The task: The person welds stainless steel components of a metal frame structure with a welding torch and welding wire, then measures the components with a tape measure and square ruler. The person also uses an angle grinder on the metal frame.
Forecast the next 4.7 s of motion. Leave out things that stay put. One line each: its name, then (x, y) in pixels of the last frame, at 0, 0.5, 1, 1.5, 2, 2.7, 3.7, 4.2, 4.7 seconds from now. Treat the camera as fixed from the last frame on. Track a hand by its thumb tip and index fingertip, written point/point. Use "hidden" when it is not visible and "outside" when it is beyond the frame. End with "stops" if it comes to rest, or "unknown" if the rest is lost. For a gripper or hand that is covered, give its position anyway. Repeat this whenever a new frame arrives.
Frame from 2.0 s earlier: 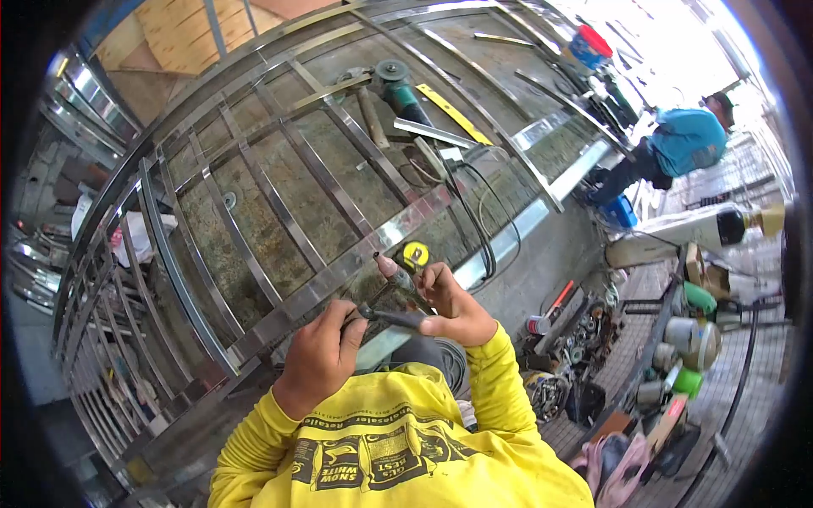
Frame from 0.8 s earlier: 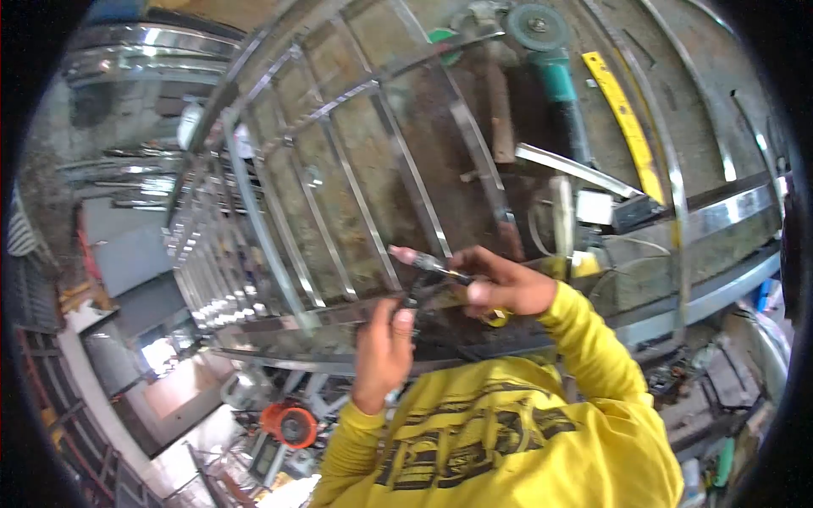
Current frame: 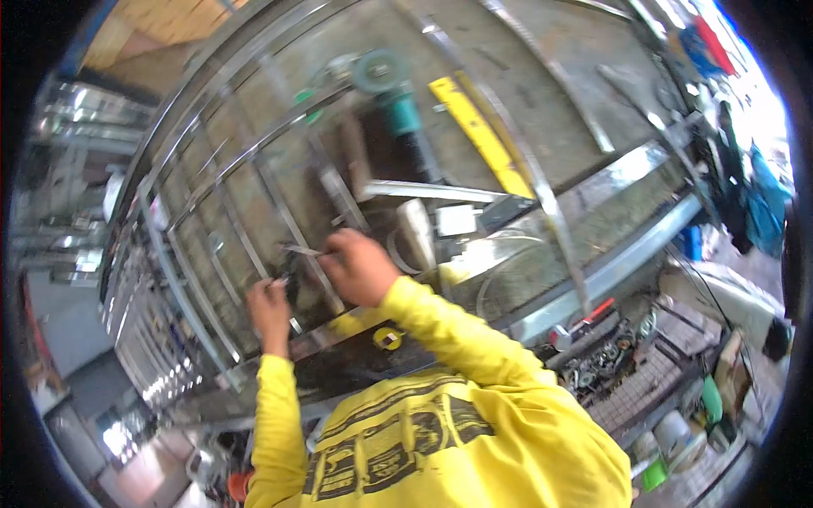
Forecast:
thin tungsten electrode: (302, 250) (381, 159) (464, 81) (445, 68) stops
left hand: (276, 282)/(269, 282) (430, 110)/(383, 115) (419, 110)/(381, 105) (418, 109)/(383, 110) stops
right hand: (323, 260)/(329, 249) (506, 141)/(505, 131) (480, 89)/(485, 89) (472, 73)/(474, 77) (469, 73)/(475, 81) stops

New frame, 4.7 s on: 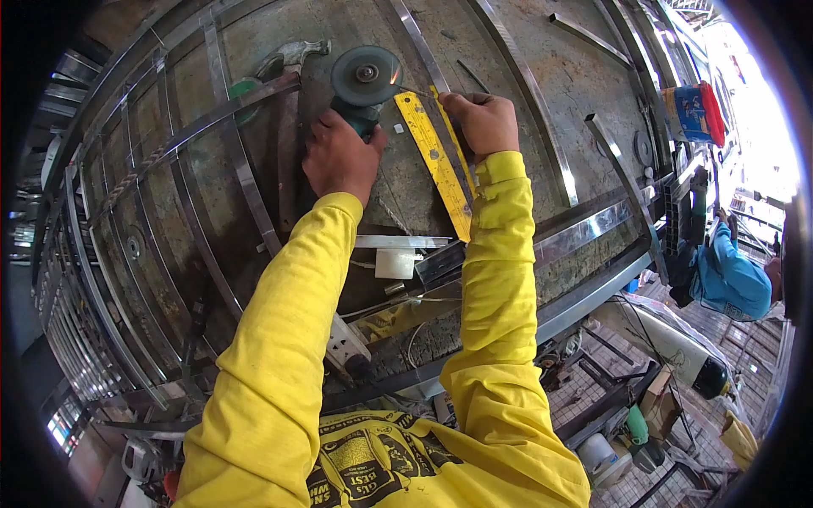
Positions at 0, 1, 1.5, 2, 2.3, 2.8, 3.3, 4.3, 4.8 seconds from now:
right hand: (443, 99)/(453, 111) (453, 89)/(453, 90) (440, 90)/(457, 99) (439, 82)/(460, 93) (437, 82)/(455, 92) (435, 82)/(455, 96) (434, 79)/(457, 101) (439, 90)/(454, 99) (437, 89)/(454, 100)

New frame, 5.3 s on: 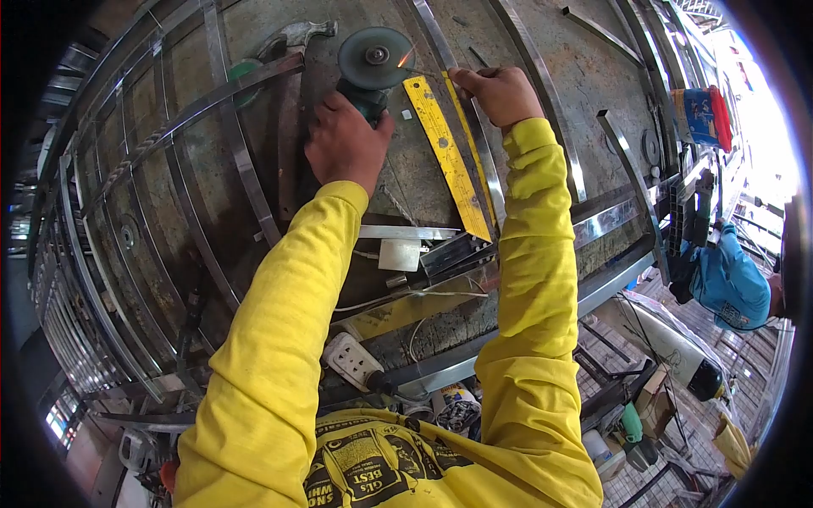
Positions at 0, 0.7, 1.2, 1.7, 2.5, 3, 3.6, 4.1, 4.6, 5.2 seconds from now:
thin tungsten electrode: (424, 71) (496, 35) (449, 73) (429, 75) stops
right hand: (451, 72)/(468, 90) (538, 68)/(528, 62) (477, 86)/(479, 88) (456, 81)/(467, 91) (454, 81)/(465, 94) (454, 79)/(468, 95) (459, 74)/(465, 86) (462, 84)/(463, 85) (460, 82)/(466, 89) (457, 77)/(468, 90)

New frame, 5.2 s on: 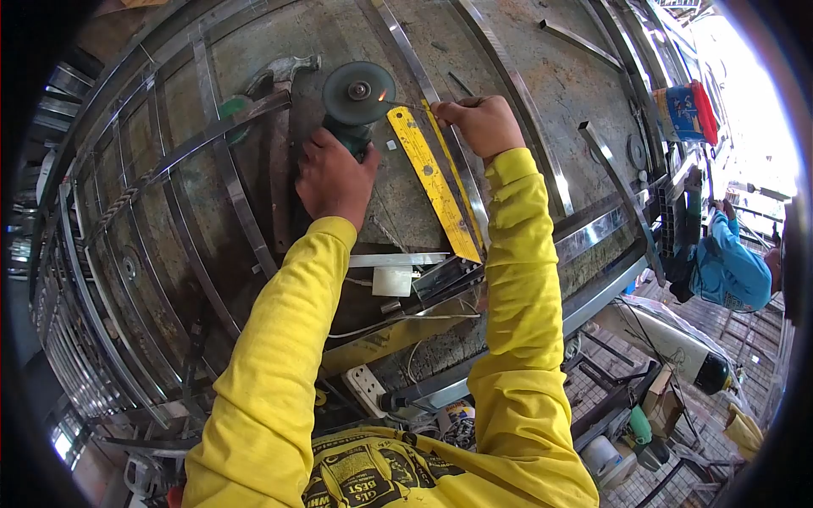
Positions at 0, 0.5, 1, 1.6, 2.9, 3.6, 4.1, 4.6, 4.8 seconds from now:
TIG welding torch with pink nozzle: (196, 340) (196, 340) (196, 340) (196, 340) hidden (190, 347) (170, 425) (200, 447) (209, 441)
thin tungsten electrode: (408, 103) (408, 101) (411, 104) (411, 107) (482, 185) (309, 442) (198, 462) (205, 465) (213, 462)
green angle grinder: (347, 131) (347, 130) (347, 131) (347, 130) (343, 142) (326, 159) stops
left hand: (368, 149)/(326, 144) (368, 150)/(325, 144) (368, 150)/(326, 144) (368, 149)/(325, 144) (359, 171)/(315, 138) (191, 378)/(176, 368) (178, 467)/(180, 451) (203, 484)/(200, 470) (210, 481)/(204, 464)
right hand: (435, 106)/(448, 117) (434, 107)/(444, 116) (438, 108)/(444, 115) (437, 110)/(447, 121) (515, 229)/(492, 264) (331, 466)/(326, 459) (229, 489)/(231, 482) (234, 492)/(240, 484) (239, 484)/(239, 476)

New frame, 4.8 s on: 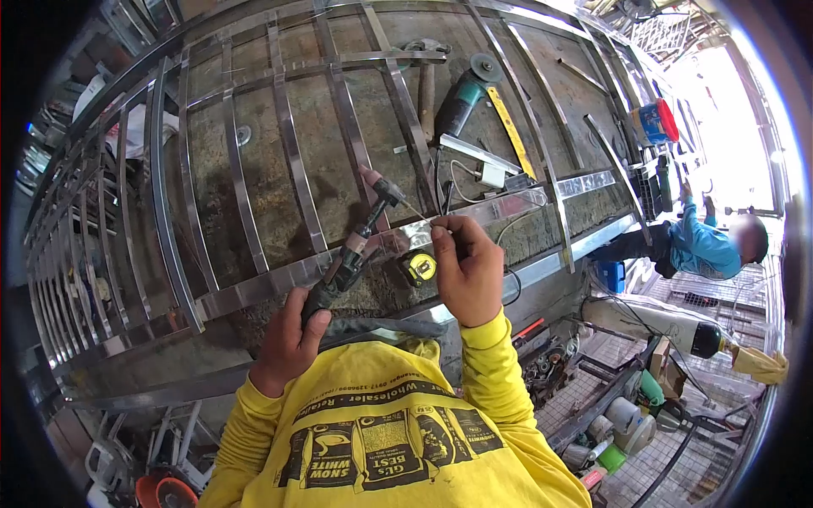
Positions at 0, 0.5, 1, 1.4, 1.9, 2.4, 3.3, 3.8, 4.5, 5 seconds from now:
TIG welding torch with pink nozzle: (353, 249) (374, 260) (359, 248) (336, 231) (339, 233) (365, 250) (409, 295) (403, 287) stops
thin tungsten electrode: (413, 211) (428, 220) (415, 225) (407, 213) (397, 197) (423, 213) hidden hidden hidden hidden
long black torch back cap: (447, 197) (447, 197) (447, 197) (446, 213) (444, 241) (466, 251) (460, 281) (447, 267) (443, 262) (443, 261)
left hand: (327, 313)/(315, 301) (345, 323)/(329, 293) (336, 305)/(324, 289) (319, 291)/(312, 287) (323, 299)/(318, 292) (345, 317)/(335, 306) (384, 341)/(377, 325) (381, 328)/(374, 324) (376, 320)/(378, 319) (373, 321)/(373, 330)
right hand: (441, 231)/(439, 227) (434, 225)/(430, 220) (454, 201)/(455, 204) (440, 189)/(458, 197) (458, 254)/(464, 247) (481, 268)/(487, 265) (466, 282)/(470, 285) (454, 274)/(462, 274) (453, 266)/(466, 270) (449, 263)/(457, 265)

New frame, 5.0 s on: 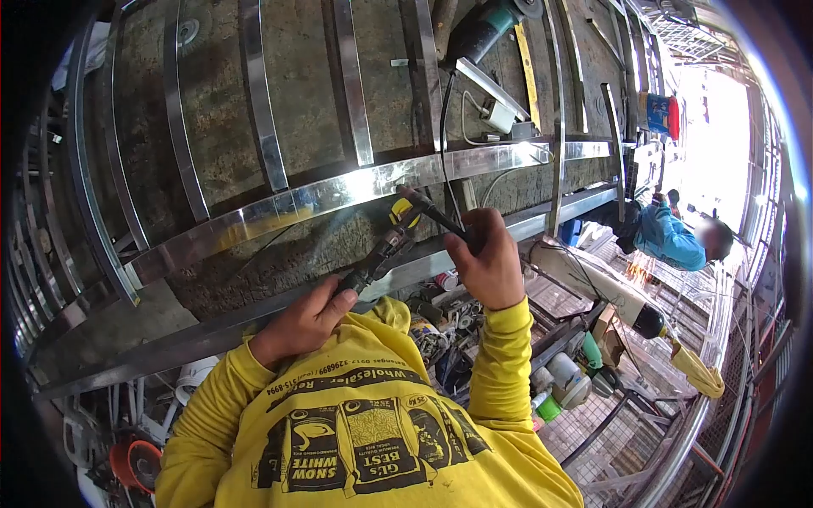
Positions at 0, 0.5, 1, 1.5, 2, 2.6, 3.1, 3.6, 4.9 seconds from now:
TIG welding torch with pink nozzle: (385, 248) (384, 245) (387, 245) (388, 246) (411, 245) (548, 438) (647, 485) (679, 468) outside
long black torch back cap: (447, 224) (444, 218) (442, 219) (435, 220) (507, 224) hidden hidden hidden hidden
left hand: (352, 294)/(347, 299) (348, 292)/(346, 302) (354, 293)/(347, 296) (365, 310)/(347, 284) (381, 328)/(358, 292) (261, 304)/(254, 297) (183, 330)/(182, 329) (47, 264)/(46, 256) outside
right hand: (458, 231)/(466, 234) (458, 231)/(469, 237) (464, 236)/(476, 240) (450, 237)/(455, 232) (516, 256)/(505, 222) (527, 457)/(560, 429) (651, 480)/(634, 503) (682, 469)/(677, 484) unknown

